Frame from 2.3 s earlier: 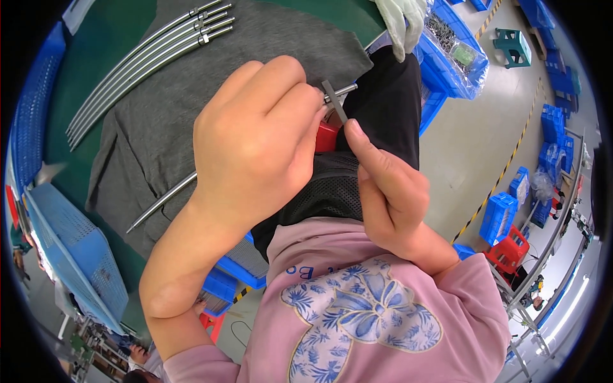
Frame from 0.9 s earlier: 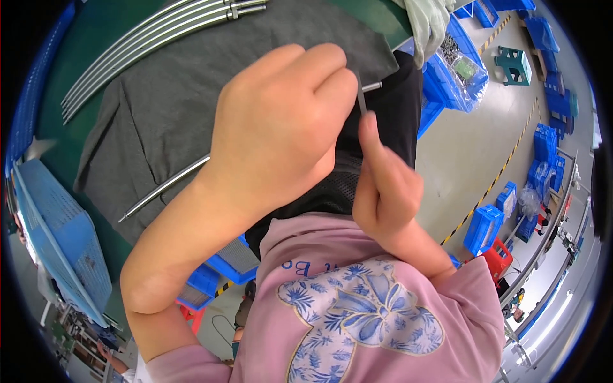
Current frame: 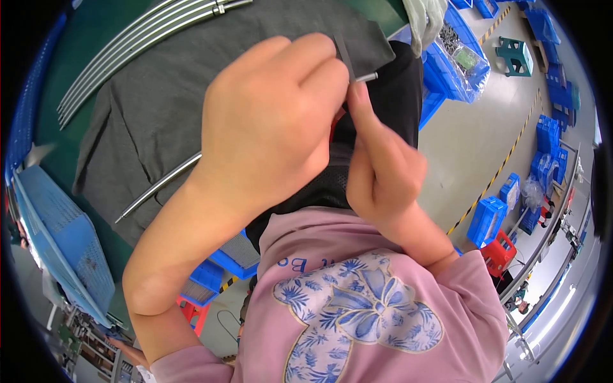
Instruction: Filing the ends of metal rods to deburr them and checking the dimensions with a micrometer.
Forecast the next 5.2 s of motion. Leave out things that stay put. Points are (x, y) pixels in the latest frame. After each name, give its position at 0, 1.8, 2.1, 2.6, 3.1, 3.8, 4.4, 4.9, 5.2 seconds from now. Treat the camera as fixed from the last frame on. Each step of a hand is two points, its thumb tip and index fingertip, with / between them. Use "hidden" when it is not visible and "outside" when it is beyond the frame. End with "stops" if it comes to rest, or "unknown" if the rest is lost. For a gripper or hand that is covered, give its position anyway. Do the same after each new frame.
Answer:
pointed steel rod with collar: (190, 162) (184, 168) (185, 168) (184, 157) (52, 222) (261, 104) (178, 138) stops
flat metal hand file: (349, 71) (460, 8) (403, 35) (364, 23) (294, 14) (352, 12) (375, 84) (374, 100) (358, 101)
white work glove: (424, 17) outside (331, 13) outside outside stops
left hand: (327, 94)/(326, 91) (314, 101)/(316, 96) (321, 100)/(316, 96) (315, 96)/(313, 92) unknown
right hand: (361, 147)/(352, 94) (416, 21)/(427, 5) (346, 77)/(367, 95) outside (296, 76)/(248, 55) (324, 57)/(319, 45) (386, 139)/(385, 87) (372, 158)/(369, 113) (377, 154)/(364, 111)

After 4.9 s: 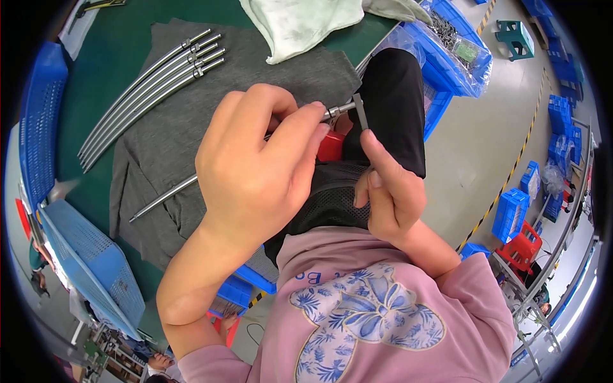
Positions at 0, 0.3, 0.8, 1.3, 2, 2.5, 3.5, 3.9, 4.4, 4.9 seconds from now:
flat metal hand file: (363, 122) (348, 125) (348, 121) (343, 104) (343, 93) (345, 101) (346, 124) (374, 82) (368, 37) (395, 62)
left hand: (305, 127)/(315, 111) (306, 127)/(314, 111) (311, 120)/(317, 109) (310, 118)/(314, 112) (313, 117)/(311, 116) (314, 125)/(312, 124) unknown
right hand: (370, 176)/(356, 137) (374, 173)/(352, 135) (362, 176)/(345, 134) (374, 168)/(348, 127) (362, 162)/(340, 122) (361, 168)/(342, 127) (366, 167)/(342, 129) (384, 154)/(379, 108) (345, 114)/(362, 64) (347, 109)/(350, 92)

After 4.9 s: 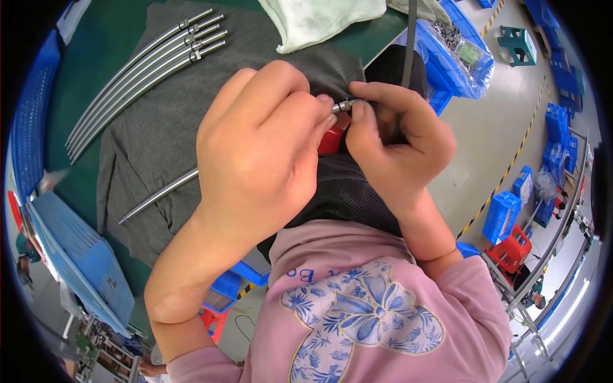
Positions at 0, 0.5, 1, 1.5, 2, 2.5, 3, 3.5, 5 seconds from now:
flat metal hand file: (409, 59) (422, 50) outside (435, 31) (385, 106) (343, 97) (345, 92) (344, 88) (349, 73)
white work glove: (328, 15) (328, 15) (340, 3) (357, 2) (324, 13) stops
right hand: (355, 103)/(360, 85) (375, 92)/(380, 85) (365, 29)/(375, 25) (376, 34)/(391, 28) (381, 135)/(370, 131) (346, 128)/(340, 128) (337, 126)/(329, 136) (334, 119)/(329, 128) (342, 118)/(334, 136)

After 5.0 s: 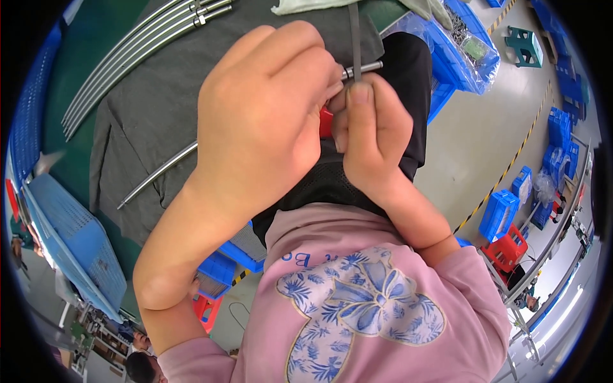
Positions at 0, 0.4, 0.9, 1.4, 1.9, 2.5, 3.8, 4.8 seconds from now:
pointed steel rod with collar: (186, 152) (186, 156) (185, 156) (180, 160) (181, 159) (192, 149) (200, 153) (193, 157)
flat metal hand file: (356, 56) (357, 58) (352, 71) (389, 84) (412, 75) (367, 90) (365, 76) (354, 59)
left hand: (322, 84)/(322, 80) (321, 86)/(321, 82) (322, 87)/(318, 83) (315, 87)/(318, 80) (317, 91)/(328, 78) (327, 95)/(324, 93) (334, 92)/(328, 90) (331, 89)/(322, 89)
right hand: (348, 99)/(338, 118) (348, 98)/(338, 117) (345, 95)/(336, 113) (383, 108)/(365, 121) (409, 103)/(409, 71) (396, 151)/(378, 99) (390, 158)/(373, 100) (398, 147)/(369, 97)

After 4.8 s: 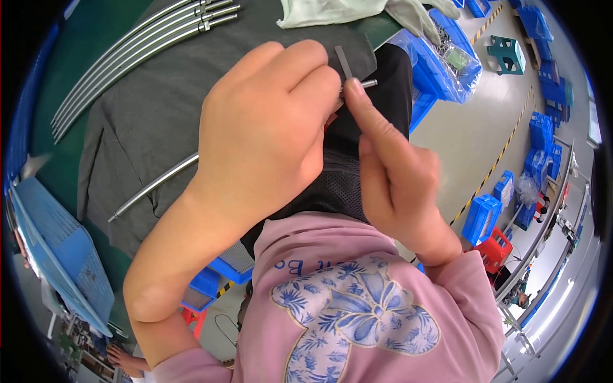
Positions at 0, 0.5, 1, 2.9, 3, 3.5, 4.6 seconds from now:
pointed steel rod with collar: (187, 163) (188, 160) (185, 164) (175, 169) (177, 167) (178, 163) (180, 161)
flat metal hand file: (347, 71) (348, 78) hidden hidden hidden (395, 65) (347, 116)
white work glove: (345, 9) (345, 9) (322, 9) (369, 31) (373, 31) (422, 14) (422, 14)
left hand: (324, 99)/(318, 98) (324, 101)/(318, 99) (315, 105)/(316, 102) (302, 125)/(311, 113) (302, 125)/(312, 113) (310, 112)/(321, 98) (316, 107)/(322, 98)
right hand: (386, 155)/(360, 107) (379, 155)/(354, 105) (383, 17)/outside outside outside (398, 142)/(397, 68) (346, 159)/(344, 124)

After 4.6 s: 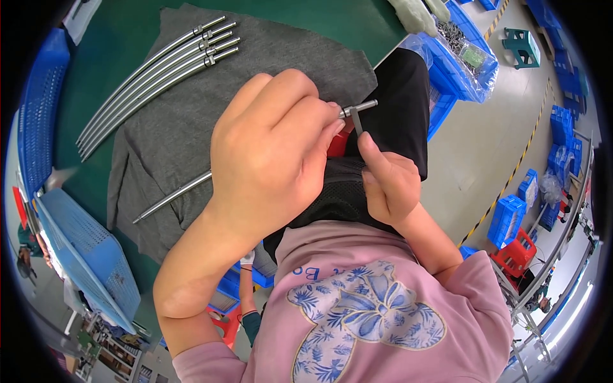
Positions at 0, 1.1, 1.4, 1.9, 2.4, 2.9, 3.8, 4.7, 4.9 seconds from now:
flat metal hand file: (358, 126) (351, 97) (345, 82) (344, 77) (346, 86) (349, 92) (362, 118) (356, 117) (355, 118)
right hand: (361, 168)/(354, 135) (369, 154)/(352, 111) (366, 149)/(346, 102) (361, 143)/(346, 96) (366, 152)/(349, 101) (363, 145)/(349, 97) (373, 175)/(367, 131) (371, 171)/(360, 131) (370, 172)/(358, 134)

